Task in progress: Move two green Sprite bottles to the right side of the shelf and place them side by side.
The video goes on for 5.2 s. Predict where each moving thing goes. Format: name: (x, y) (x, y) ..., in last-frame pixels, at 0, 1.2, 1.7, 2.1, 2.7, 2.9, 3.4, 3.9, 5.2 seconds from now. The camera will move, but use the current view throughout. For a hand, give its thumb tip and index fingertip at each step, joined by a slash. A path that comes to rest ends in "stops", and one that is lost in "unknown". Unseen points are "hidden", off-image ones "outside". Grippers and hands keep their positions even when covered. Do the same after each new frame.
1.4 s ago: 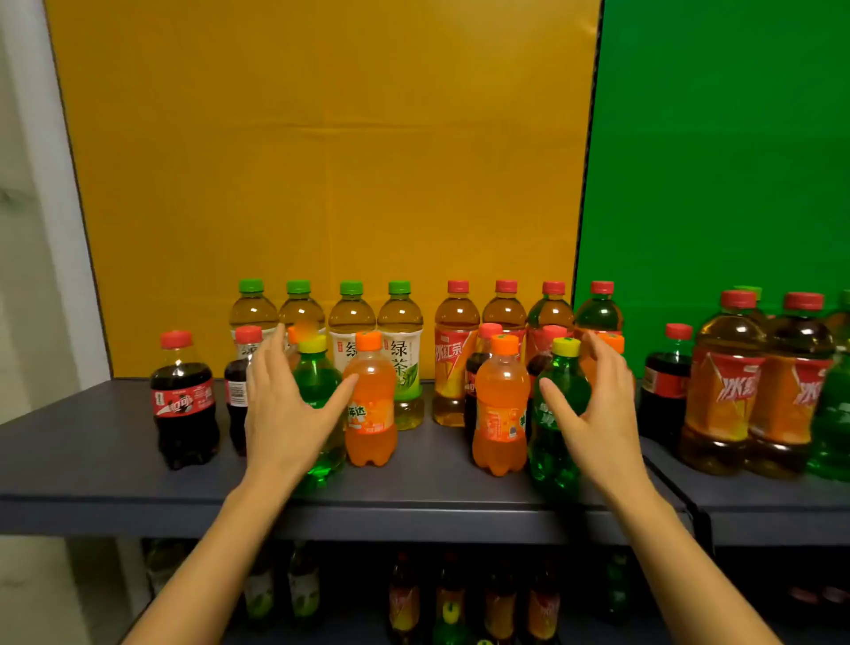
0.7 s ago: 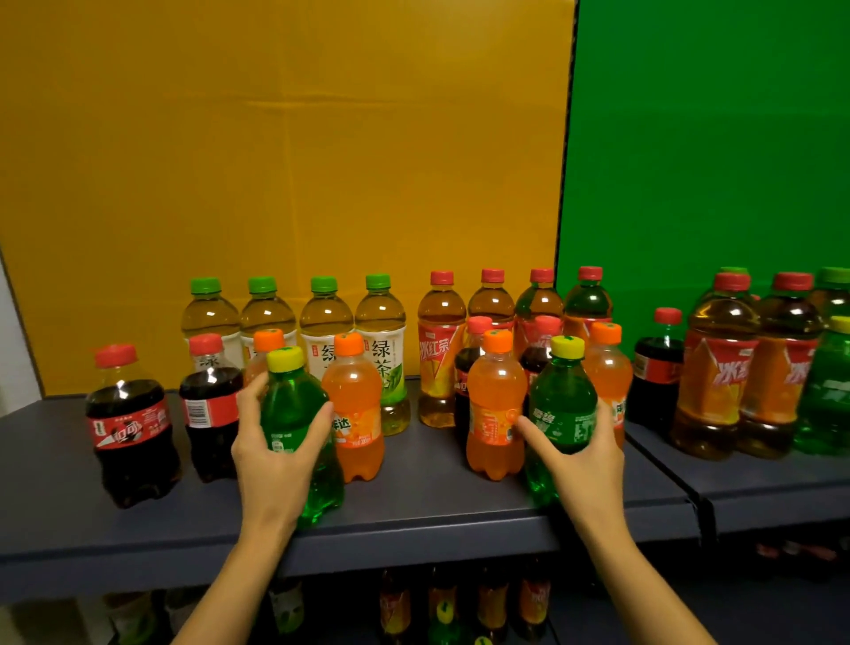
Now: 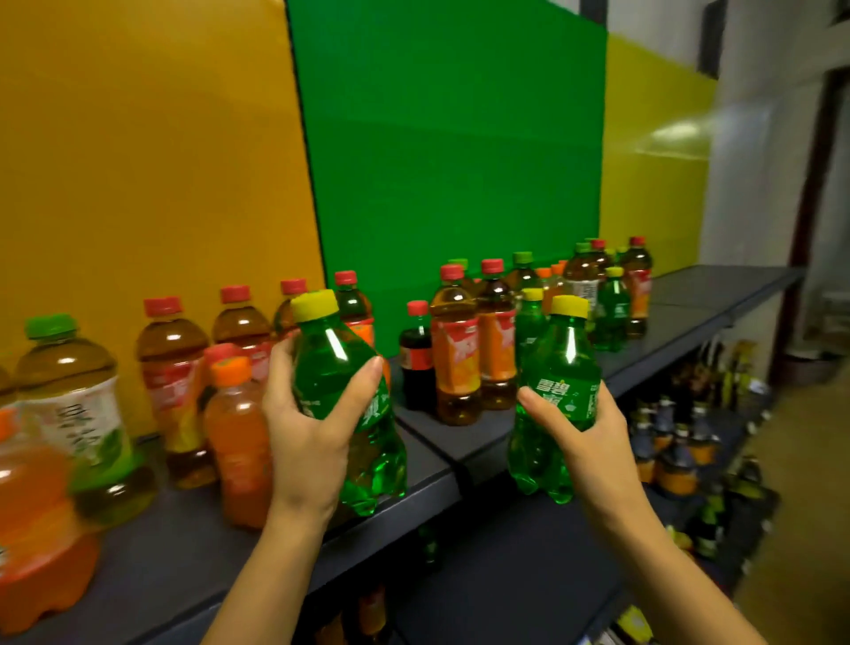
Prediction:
green Sprite bottle: (343, 406) (630, 311) (671, 291) (672, 286) (701, 262) (700, 260) (634, 281) (608, 286) (601, 283)
green Sprite bottle: (555, 399) (694, 305) (703, 287) (689, 282) (703, 265) (693, 263) (639, 273) (622, 279) (616, 276)
left hand: (382, 372)/(348, 336) (655, 296)/(620, 280) (683, 279)/(655, 264) (681, 272)/(645, 263) (708, 252)/(681, 242) (707, 252)/(684, 241) (641, 270)/(615, 263) (619, 296)/(595, 283) (607, 298)/(584, 283)
right hand: (507, 398)/(536, 369) (674, 309)/(678, 293) (687, 293)/(679, 279) (668, 294)/(665, 277) (691, 271)/(675, 258) (681, 269)/(667, 255) (634, 278)/(623, 264) (620, 293)/(610, 277) (616, 294)/(611, 275)

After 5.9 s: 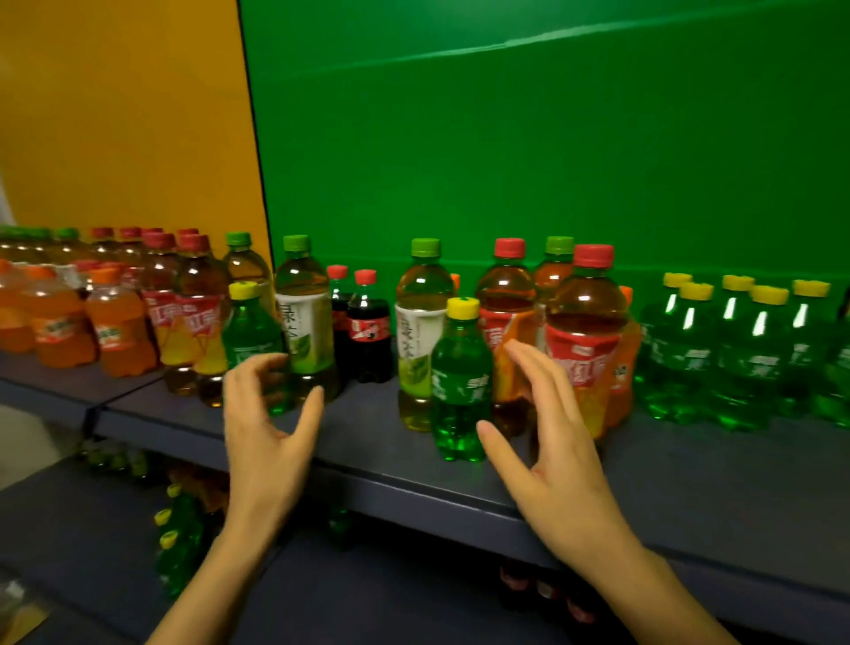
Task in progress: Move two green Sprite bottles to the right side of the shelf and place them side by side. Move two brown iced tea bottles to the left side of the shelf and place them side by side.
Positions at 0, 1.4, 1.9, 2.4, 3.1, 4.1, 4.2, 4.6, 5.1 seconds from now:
green Sprite bottle: (252, 343) (351, 358) (797, 358) outside outside (831, 371) stops
green Sprite bottle: (462, 380) (530, 383) outside outside outside outside stops
red-capped iced tea bottle: (586, 352) (586, 352) (586, 352) (586, 352) (586, 352) (586, 352) (586, 352) (586, 352) (587, 370)
left hand: (322, 383)/(291, 354) (388, 405)/(366, 329) outside/(779, 327) outside/(822, 358) outside/(843, 328) (804, 362)/(774, 355) (734, 366)/(712, 365) (522, 370)/(480, 321) (544, 387)/(491, 339)
right hand: (477, 418)/(494, 341) (468, 420)/(533, 351) outside outside outside outside (847, 383)/outside (580, 386)/(616, 331) (536, 402)/(579, 358)

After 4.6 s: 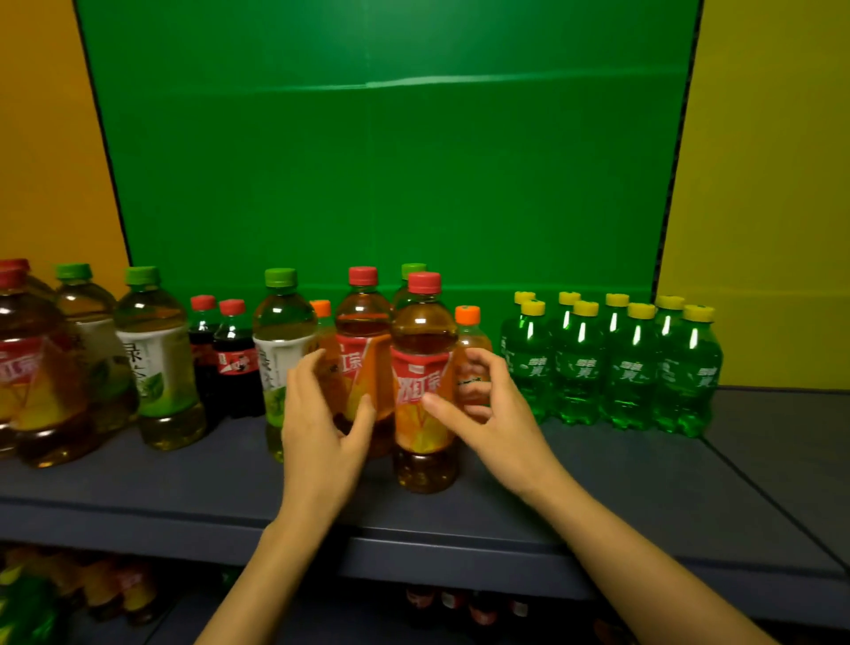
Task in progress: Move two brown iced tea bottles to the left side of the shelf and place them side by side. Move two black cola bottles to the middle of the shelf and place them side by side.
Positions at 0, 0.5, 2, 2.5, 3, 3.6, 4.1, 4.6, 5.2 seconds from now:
red-capped iced tea bottle: (364, 359) (371, 361) outside outside outside outside outside stops
red-capped iced tea bottle: (425, 382) (435, 386) outside outside outside outside stops
left hand: (371, 392)/(333, 348) (404, 405)/(357, 363) outside outside outside outside outside outside outside
right hand: (417, 403)/(454, 348) (392, 421)/(430, 375) outside outside outside/(3, 337) outside outside outside outside

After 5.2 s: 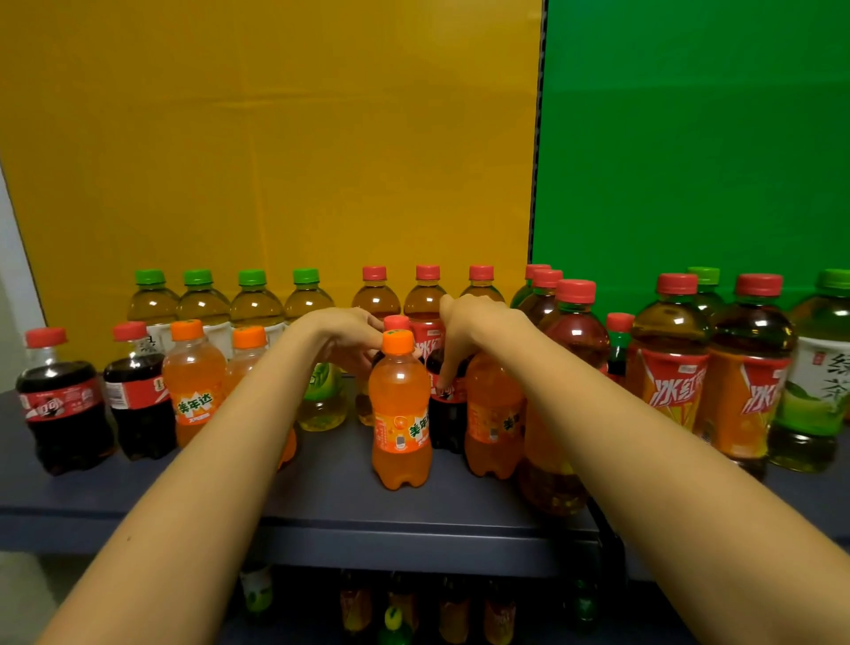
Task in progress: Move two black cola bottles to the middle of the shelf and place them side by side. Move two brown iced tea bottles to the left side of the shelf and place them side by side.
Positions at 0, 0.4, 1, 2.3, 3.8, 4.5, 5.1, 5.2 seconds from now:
small cola bottle: (396, 332) (386, 332) (327, 264) outside (845, 420) stops
small cola bottle: (448, 386) (447, 383) (432, 256) outside outside outside outside hidden
red-capped iced tea bottle: (668, 372) (668, 372) (668, 372) (668, 372) (668, 372) (679, 404) (546, 445) (461, 442)
red-capped iced tea bottle: (744, 379) (744, 379) (744, 379) (744, 379) (744, 379) (761, 396) (696, 422) (638, 424)
left hand: (415, 350)/(397, 344) (398, 349)/(393, 348) (342, 218)/(330, 217) outside (748, 397)/(681, 357) (741, 429)/(651, 375) (602, 458)/(504, 409) (518, 441)/(425, 411)
right hand: (434, 382)/(450, 313) (427, 380)/(444, 311) (404, 251)/(439, 169) outside outside (743, 432)/(741, 387) (686, 481)/(659, 415) (635, 490)/(612, 417)

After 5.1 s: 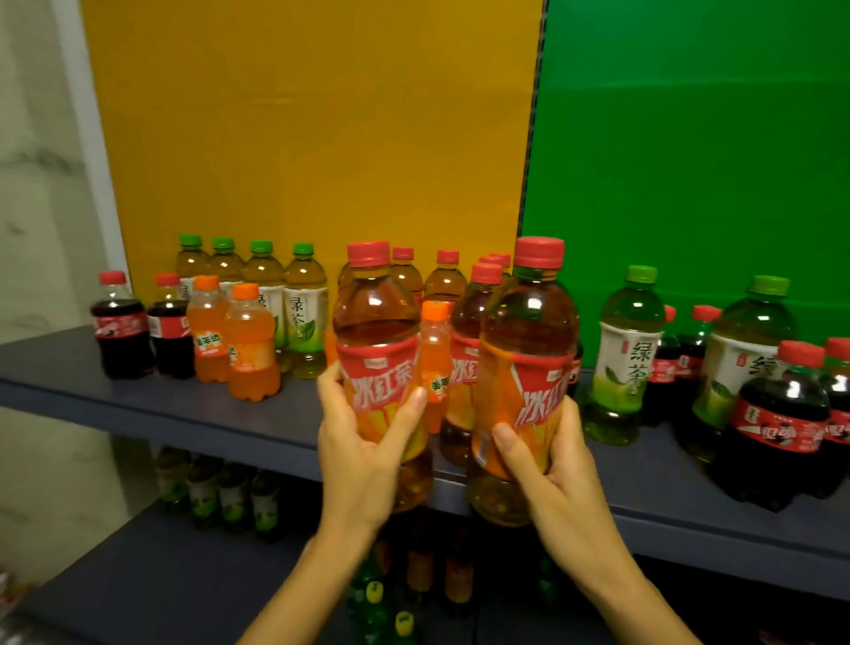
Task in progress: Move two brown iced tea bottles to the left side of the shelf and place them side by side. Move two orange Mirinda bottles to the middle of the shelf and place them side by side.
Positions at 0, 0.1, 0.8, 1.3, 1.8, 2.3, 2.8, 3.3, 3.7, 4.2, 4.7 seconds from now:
red-capped iced tea bottle: (381, 375) (332, 369) (290, 338) (299, 325) stops
red-capped iced tea bottle: (523, 382) (478, 378) (358, 356) (345, 344) (336, 334) stops
orange Mirinda bottle: (343, 354) (343, 354) (343, 354) (343, 354) (343, 354) (343, 354) (343, 345) (356, 310) (355, 244) (317, 117) (432, 220)
orange Mirinda bottle: (434, 367) (434, 367) (434, 367) (434, 367) (434, 367) (434, 367) (415, 360) (419, 336) (415, 282) (419, 159) (571, 239)
left hand: (427, 393)/(374, 352) (381, 378)/(324, 348) (310, 348)/(278, 316) (322, 339)/(273, 305) (312, 297)/(313, 261) (342, 312)/(366, 276) (336, 351)/(381, 317) (349, 304)/(368, 278) (362, 243)/(360, 197) (326, 91)/(292, 42) (431, 155)/(415, 116)
right hand: (492, 421)/(512, 377) (455, 424)/(474, 374) (328, 376)/(397, 344) (326, 364)/(376, 345) (386, 329)/(409, 293) (399, 343)/(430, 289) (387, 353)/(436, 304) (393, 325)/(438, 280) (386, 266)/(437, 220) (390, 153)/(462, 113) (553, 222)/(607, 182)

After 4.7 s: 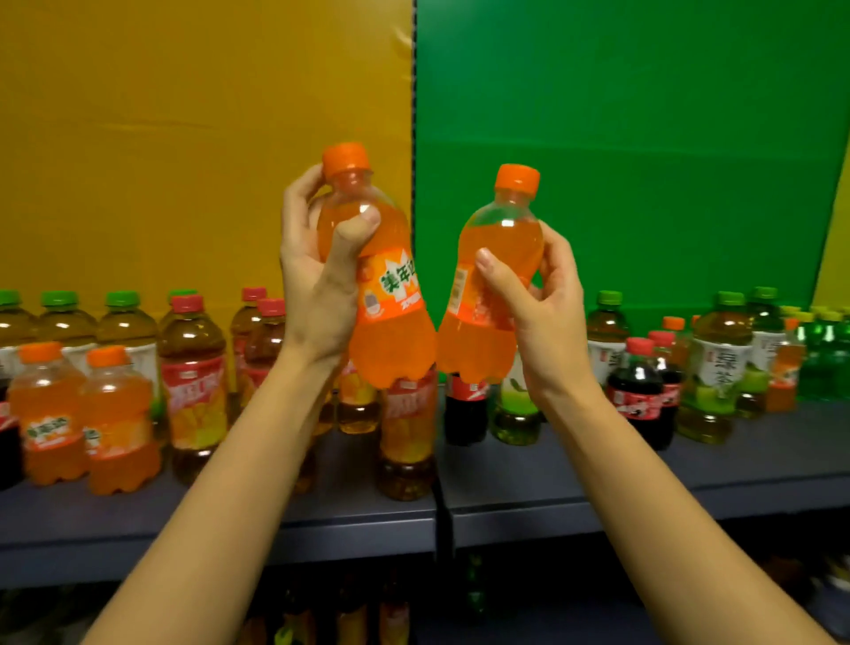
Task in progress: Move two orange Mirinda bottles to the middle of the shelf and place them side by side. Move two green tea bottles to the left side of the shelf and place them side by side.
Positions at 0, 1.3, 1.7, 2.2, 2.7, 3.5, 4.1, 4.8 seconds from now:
orange Mirinda bottle: (373, 266) outside outside outside outside outside outside hidden
orange Mirinda bottle: (491, 275) outside outside outside outside outside hidden hidden
green tea bottle: (716, 367) (716, 367) (716, 367) (716, 367) (716, 367) (768, 324) (705, 291) (210, 519)
green tea bottle: (758, 350) (758, 350) (758, 350) (758, 350) (758, 350) (794, 296) outside (514, 384)
left hand: (376, 208)/(344, 168) outside/(824, 351) outside outside/(811, 336) (752, 349)/(695, 312) (798, 318)/(751, 299) (731, 270)/(704, 249) (337, 442)/(202, 400)
right hand: (478, 262)/(509, 227) outside outside (846, 364)/outside (767, 317)/(757, 285) (787, 278)/(768, 240) (848, 236)/outside (488, 325)/(480, 276)

